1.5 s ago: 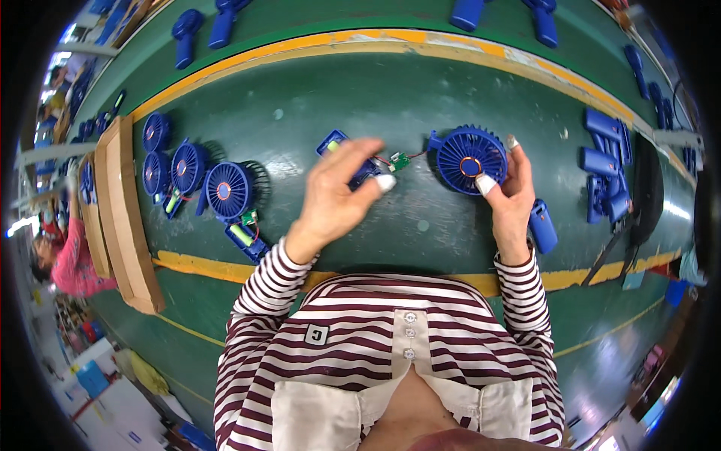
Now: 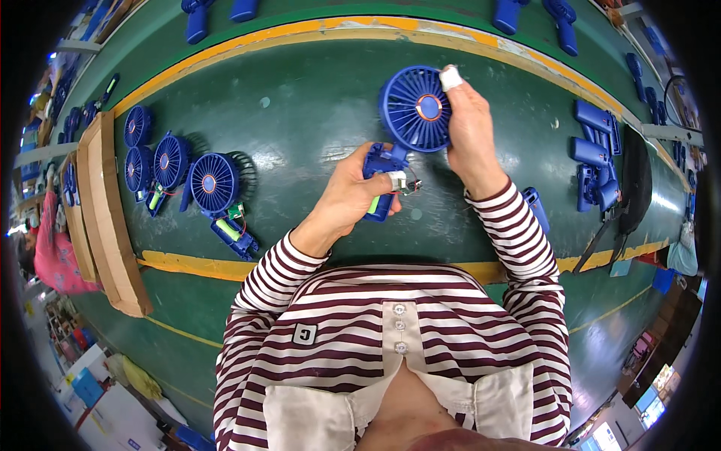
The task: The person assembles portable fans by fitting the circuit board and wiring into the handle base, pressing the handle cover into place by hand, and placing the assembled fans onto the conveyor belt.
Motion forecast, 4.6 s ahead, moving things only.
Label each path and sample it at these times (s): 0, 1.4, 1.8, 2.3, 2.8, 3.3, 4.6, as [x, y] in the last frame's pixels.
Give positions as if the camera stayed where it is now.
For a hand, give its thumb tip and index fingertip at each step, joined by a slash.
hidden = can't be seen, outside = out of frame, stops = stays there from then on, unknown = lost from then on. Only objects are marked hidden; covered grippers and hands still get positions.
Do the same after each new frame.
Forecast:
blue round fan head: [418, 108] [377, 100] [389, 112] [397, 118] [399, 109] [381, 92] [386, 103]
blue handle base with green battery: [381, 186] [362, 185] [360, 193] [368, 199] [376, 194] [379, 181] [390, 188]
small green circuit board: [410, 186] [383, 153] [389, 163] [396, 176] [393, 162] [378, 167] [395, 147]
left hand: [397, 174]/[396, 156] [365, 132]/[380, 144] [377, 147]/[383, 159] [375, 185]/[392, 169] [373, 176]/[399, 157] [363, 133]/[389, 137] [369, 135]/[393, 135]
right hand: [444, 74]/[426, 74] [400, 169]/[395, 143] [405, 189]/[406, 176] [423, 184]/[425, 176] [419, 164]/[412, 156] [398, 177]/[400, 169] [422, 154]/[409, 140]

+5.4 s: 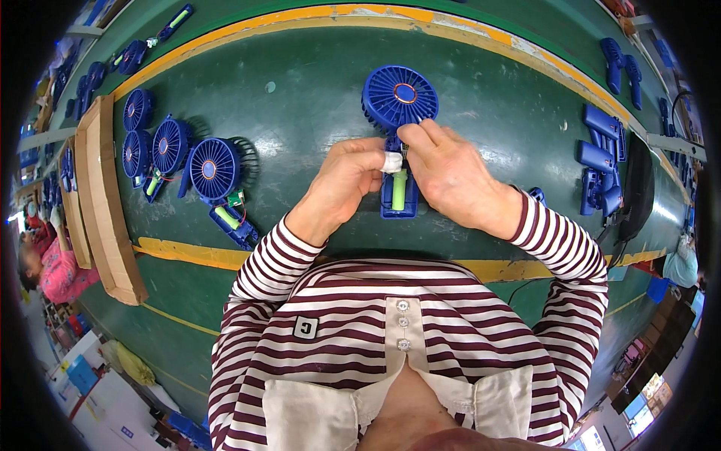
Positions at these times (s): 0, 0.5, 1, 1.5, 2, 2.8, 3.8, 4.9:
blue round fan head: [400, 98] [402, 100] [403, 99] [404, 100] [404, 100] [404, 97] [340, 70] [371, 111]
blue handle base with green battery: [399, 186] [399, 187] [400, 187] [405, 190] [405, 186] [409, 181] [396, 139] [394, 186]
blue handle base with green battery: [177, 20] [177, 20] [177, 20] [177, 20] [177, 20] [177, 20] [177, 20] outside
left hand: [383, 151]/[399, 150] [398, 158]/[407, 155] [397, 154]/[408, 152] [401, 174]/[413, 154] [400, 175]/[411, 155] [410, 146]/[415, 146] [382, 118]/[382, 97] [390, 160]/[398, 152]
right hand: [421, 175]/[419, 160] [422, 180]/[418, 164] [422, 172]/[423, 163] [423, 174]/[423, 164] [427, 169]/[428, 162] [427, 155]/[426, 148] [397, 125]/[403, 100] [274, 7]/outside

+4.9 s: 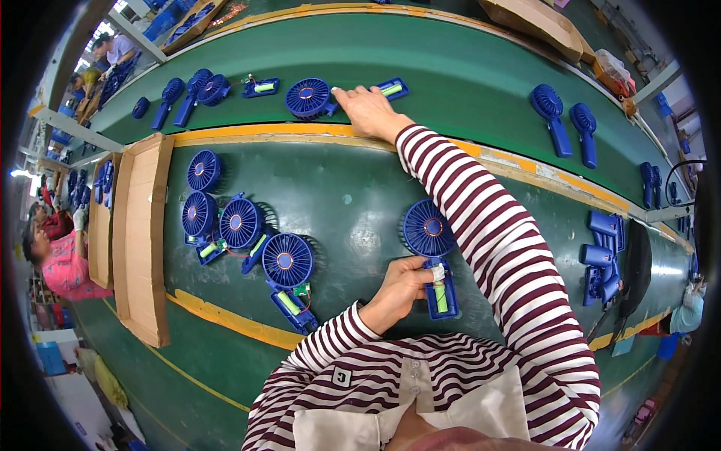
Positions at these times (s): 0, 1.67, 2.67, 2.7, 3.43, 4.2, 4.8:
blue round fan head: [428, 228] [442, 230] [430, 232] [430, 231] [435, 231] stops
blue handle base with green battery: [440, 291] [434, 294] [439, 299] [439, 299] [441, 273] [447, 288] [447, 289]
blue handle cover: [549, 299] [549, 299] [479, 270] [479, 269] [456, 310] [450, 296] [450, 297]
blue handle base with green battery: [389, 90] [363, 181] stops
bunch of blue handle covers: [602, 266] [541, 261] [542, 252] stops
left hand: [439, 270]/[445, 263] [436, 275]/[444, 268] [435, 275]/[442, 270] [435, 275]/[441, 269] [429, 255]/[442, 261] [441, 260]/[451, 265] [446, 263]/[452, 266]
right hand: [352, 110]/[341, 92] [549, 234]/[563, 217] [475, 287]/[492, 259] [475, 288]/[492, 259] [455, 332]/[470, 291] [450, 312]/[463, 282] [447, 312]/[463, 281]

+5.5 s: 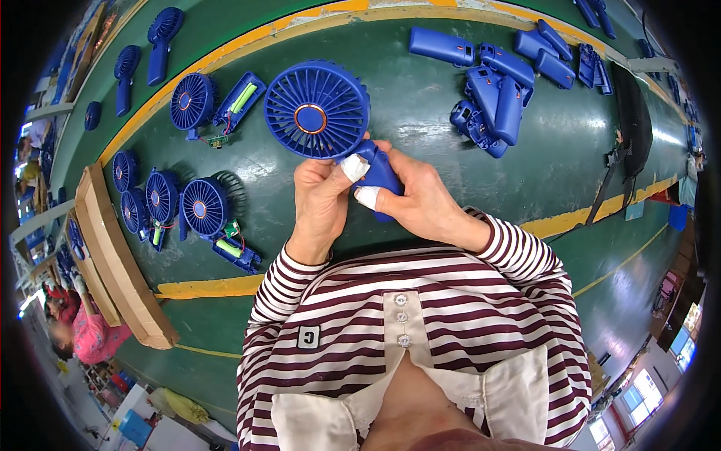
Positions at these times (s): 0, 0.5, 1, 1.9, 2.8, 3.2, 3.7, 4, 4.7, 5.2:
blue round fan head: [317, 109] [326, 94] outside hidden hidden hidden hidden hidden hidden hidden
blue round fan head: [193, 101] [193, 101] [193, 101] [193, 101] [221, 116] [257, 78] [359, 89] [341, 110] [296, 101] [305, 111]
blue handle base with green battery: [240, 100] [240, 100] [240, 100] [241, 102] [317, 182] [319, 189] [341, 184] [345, 193] [330, 185] [337, 188]
small green circuit board: [219, 141] [219, 141] [219, 141] [219, 141] [272, 155] [288, 148] [372, 181] [371, 182] [328, 140] [327, 141]
left hand: [361, 166]/[364, 134] [372, 158]/[370, 125] [361, 170]/[362, 144] [356, 184]/[364, 164] [295, 167]/[318, 147] [298, 175]/[327, 152] [347, 173]/[354, 154] [351, 180]/[357, 158] [308, 136]/[327, 134] [317, 144]/[337, 148]
right hand: [362, 193]/[368, 156] [374, 175]/[378, 159] outside [272, 98]/[238, 71] [233, 120]/[230, 67] [251, 84]/[278, 37] [371, 88]/[372, 55] [353, 107]/[345, 76] [355, 160]/[357, 132] [351, 157]/[342, 136]

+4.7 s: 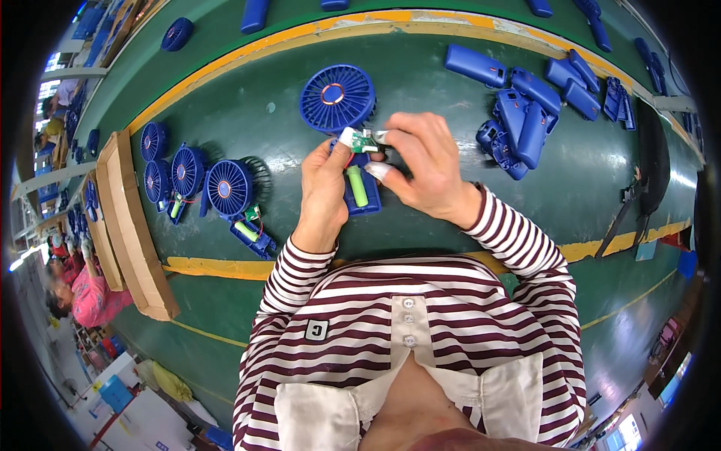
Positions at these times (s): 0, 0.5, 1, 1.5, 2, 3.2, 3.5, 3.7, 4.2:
blue round fan head: [337, 99] [341, 112] [324, 112] [323, 111] [345, 112] [350, 121] [351, 120] [354, 120] [358, 122]
blue handle base with green battery: [358, 184] [358, 190] [346, 189] [351, 188] [367, 189] [376, 200] [379, 200] [381, 200] [386, 200]
small green circuit board: [363, 141] [360, 142] [343, 163] [345, 169] [363, 145] hidden hidden hidden hidden
left hand: [344, 134]/[361, 136] [351, 144]/[369, 150] [336, 144]/[356, 141] [338, 148]/[354, 143] [342, 143]/[370, 138] [366, 154]/[379, 158] [378, 168]/[385, 167] [379, 169]/[386, 168] [383, 171]/[391, 167]
right hand: [386, 163]/[392, 137] [382, 160]/[377, 139] [372, 168]/[367, 158] [373, 172]/[367, 164] [390, 147]/[383, 145] [398, 175]/[393, 165] [399, 183]/[396, 172] [400, 186]/[397, 174] [409, 181]/[400, 170]

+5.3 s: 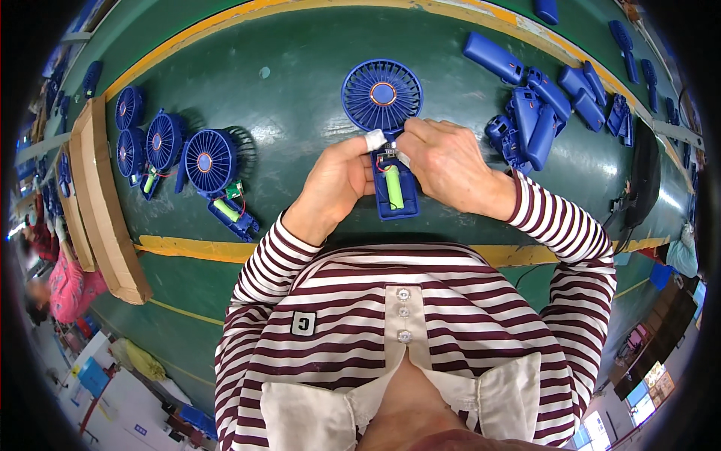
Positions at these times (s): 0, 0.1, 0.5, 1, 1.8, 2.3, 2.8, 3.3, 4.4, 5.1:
blue round fan head: [382, 96] [382, 96] [383, 93] [332, 72] [324, 78] [344, 93] [330, 99] [339, 97] [344, 98] [346, 93]
blue handle base with green battery: [393, 184] [392, 184] [392, 182] [381, 150] [372, 156] [374, 174] [364, 178] [379, 177] [378, 162] [383, 162]
blue handle cover: [493, 58] [493, 58] [493, 58] [493, 58] [493, 58] [472, 55] [421, 110] [412, 103] [385, 167] [388, 166]
left hand: [375, 140]/[391, 144] [365, 137]/[388, 138] [383, 138]/[392, 142] [367, 117]/[374, 112] [356, 125]/[363, 113] [359, 138]/[371, 133] [350, 142]/[363, 141] [358, 140]/[374, 137] [377, 141]/[386, 136] [379, 130]/[386, 130]
right hand: [413, 161]/[413, 153] [413, 160]/[414, 153] [412, 158]/[413, 153] [378, 166]/[389, 137] [391, 144]/[397, 110] [474, 65]/[474, 35] [458, 103]/[431, 71] [442, 127]/[428, 86] [396, 192]/[400, 146] [393, 193]/[404, 145]

